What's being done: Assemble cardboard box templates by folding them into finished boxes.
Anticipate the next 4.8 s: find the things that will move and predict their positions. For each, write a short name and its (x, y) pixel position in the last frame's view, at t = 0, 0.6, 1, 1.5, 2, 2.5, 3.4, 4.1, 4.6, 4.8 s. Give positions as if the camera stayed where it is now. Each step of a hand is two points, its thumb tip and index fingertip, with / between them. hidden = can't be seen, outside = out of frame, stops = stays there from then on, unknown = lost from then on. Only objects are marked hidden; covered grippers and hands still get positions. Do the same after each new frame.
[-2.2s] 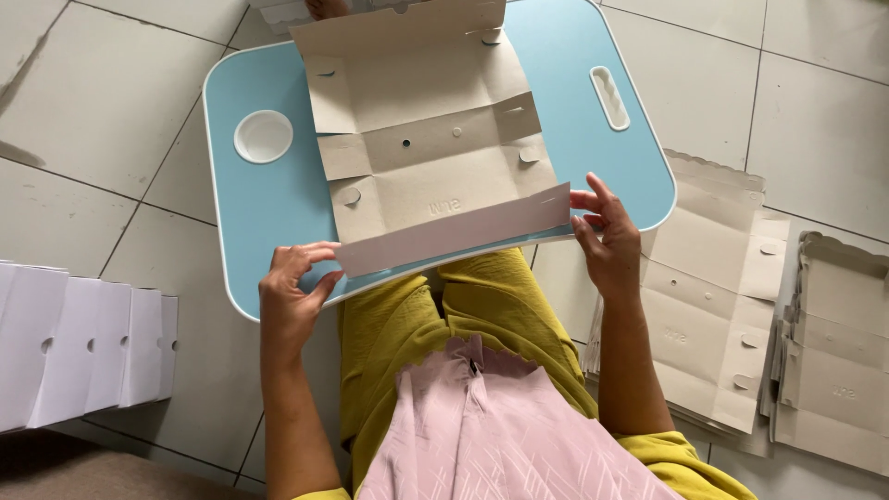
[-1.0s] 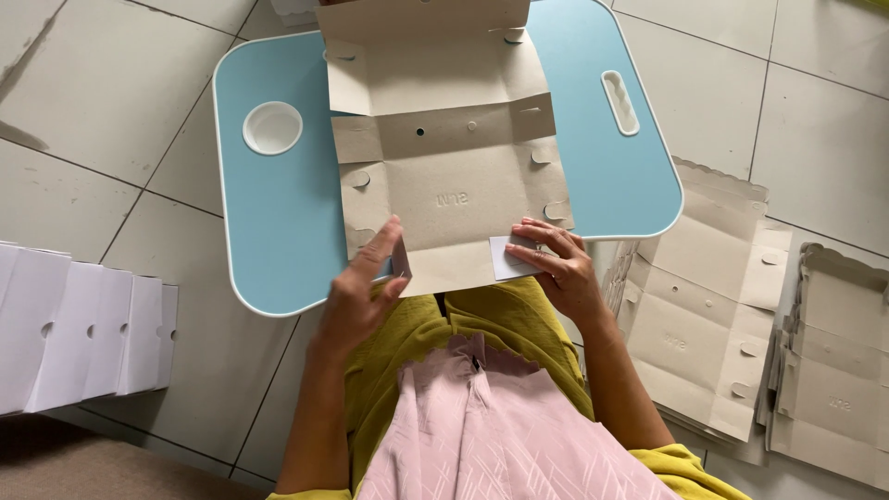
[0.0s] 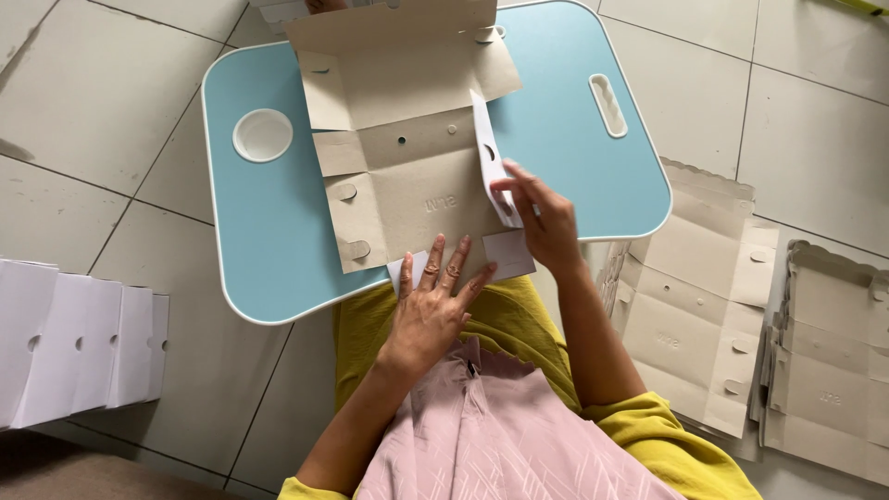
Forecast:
white and tan folding cardboard box: (425, 139) (422, 141) (419, 143) (425, 143) (426, 142) (425, 138) (422, 152) (425, 155) (423, 165) (424, 164)
left hand: (462, 315)/(495, 266) (483, 324)/(484, 256) (333, 238)/(329, 225) (413, 234)/(414, 210) (405, 226)/(387, 172) (414, 205)/(389, 149) (422, 218)/(396, 160) (305, 92)/(300, 64) (366, 120)/(346, 90) (369, 121)/(334, 86)
right hand: (515, 191)/(505, 163) (468, 190)/(473, 187) (467, 190)/(470, 187) (476, 188)/(472, 187) (475, 197)/(495, 127) (449, 189)/(461, 135) (445, 102)/(447, 103) (444, 108)/(443, 81) (463, 100)/(449, 96) (454, 101)/(479, 20)

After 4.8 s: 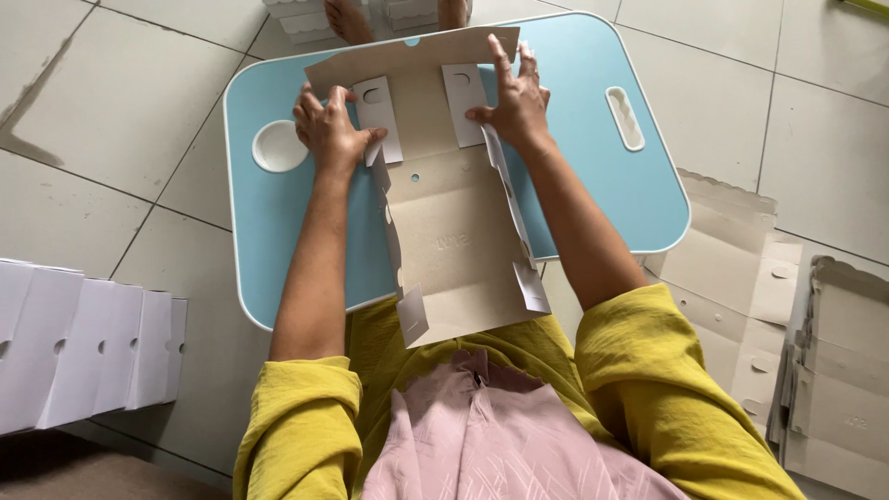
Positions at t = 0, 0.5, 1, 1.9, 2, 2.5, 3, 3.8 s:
left hand: (382, 135)/(349, 102) (401, 140)/(365, 55) (417, 115)/(374, 67) (402, 90)/(362, 49) (354, 66)/(328, 44) (420, 306)/(393, 222) (477, 304)/(435, 237) (434, 338)/(411, 326)
right hand: (467, 116)/(493, 36) (442, 88)/(448, 46) (434, 91)/(443, 54) (458, 69)/(454, 37) (491, 38)/(496, 12) (525, 251)/(517, 184) (468, 284)/(483, 220) (524, 308)/(528, 279)

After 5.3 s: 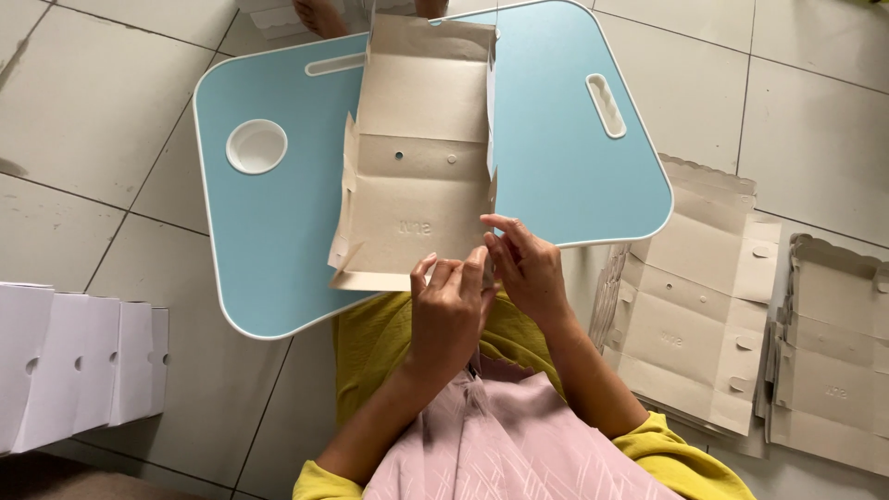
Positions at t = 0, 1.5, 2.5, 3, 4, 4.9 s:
white and tan folding cardboard box: (420, 160) (414, 154) (445, 146) (454, 153) (457, 153) (431, 162)
left hand: (496, 285)/(485, 249) (466, 270)/(464, 254) (403, 246)/(402, 217) (422, 263)/(414, 242) (428, 268)/(418, 248) (359, 232)/(355, 217)
right hand: (491, 239)/(482, 223) (488, 245)/(493, 223) (447, 280)/(448, 248) (464, 273)/(467, 242) (471, 268)/(466, 249) (513, 227)/(500, 212)

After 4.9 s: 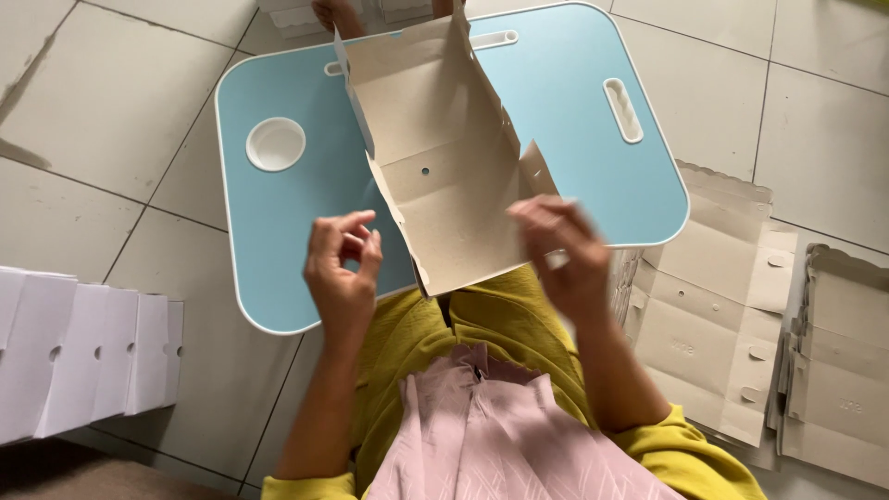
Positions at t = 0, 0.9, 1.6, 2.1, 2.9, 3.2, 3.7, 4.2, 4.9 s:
white and tan folding cardboard box: (447, 164) (437, 145) (423, 150) (419, 152) (427, 144) (426, 141) (429, 144) (433, 152) (437, 153)
left hand: (373, 232)/(369, 216) (480, 139)/(486, 138) (479, 165)/(492, 148) (494, 181)/(499, 160) (356, 192)/(344, 194) (359, 219)/(357, 211) (365, 225)/(366, 206) (382, 228)/(379, 205) (380, 226)/(380, 197)
right hand: (526, 230)/(514, 215) (523, 147)/(514, 156) (495, 152)/(498, 165) (501, 143)/(496, 142) (349, 169)/(319, 163) (334, 149)/(339, 155) (394, 181)/(384, 167) (408, 203)/(390, 183) (406, 208)/(388, 189)

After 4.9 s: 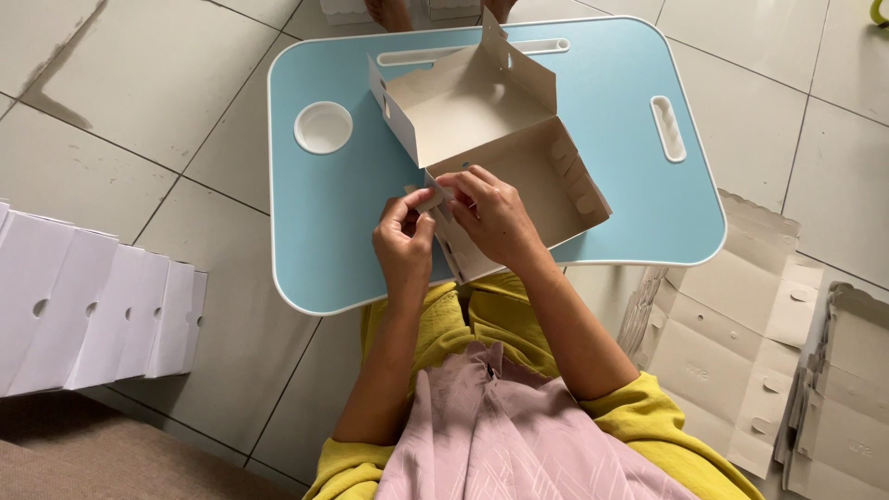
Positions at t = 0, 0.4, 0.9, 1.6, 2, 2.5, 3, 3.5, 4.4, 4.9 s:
white and tan folding cardboard box: (493, 150) (491, 149) (489, 150) (492, 152) (491, 152) (489, 153) (482, 154) (465, 149) (467, 170) (456, 197)
left hand: (426, 217)/(429, 189) (420, 211)/(429, 190) (422, 214)/(430, 185) (422, 213)/(427, 182) (418, 202)/(393, 183) (425, 193)/(421, 193) (374, 152)/(366, 146) (409, 145)/(400, 130) (546, 240)/(508, 177) (553, 174)/(547, 163)
right hand: (453, 203)/(438, 182) (455, 203)/(444, 189) (454, 203)/(440, 187) (458, 203)/(441, 188) (454, 204)/(439, 188) (442, 216)/(430, 209) (605, 112)/(593, 94) (590, 135)/(566, 127) (546, 155)/(554, 165) (524, 201)/(606, 135)

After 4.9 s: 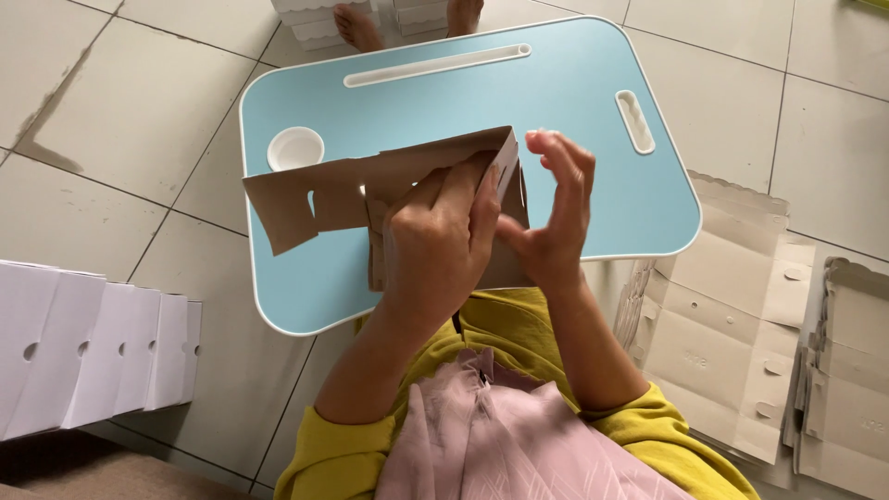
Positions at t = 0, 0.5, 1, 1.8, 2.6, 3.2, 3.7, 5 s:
white and tan folding cardboard box: (403, 208) (405, 196) (403, 200) (396, 193) (401, 189) (461, 202) (495, 195) (481, 189)
left hand: (490, 179)/(485, 167) (460, 180)/(471, 156) (480, 195)/(485, 178) (488, 210)/(481, 212) (499, 210)/(516, 182) (419, 221)/(352, 174) (413, 238)/(417, 229) (419, 213)/(404, 228)
right hand: (474, 206)/(542, 135) (522, 185)/(522, 177) (515, 196)/(510, 198) (488, 191)/(500, 198) (491, 189)/(524, 183) (565, 146)/(588, 146) (462, 209)/(461, 216) (440, 225)/(438, 213)

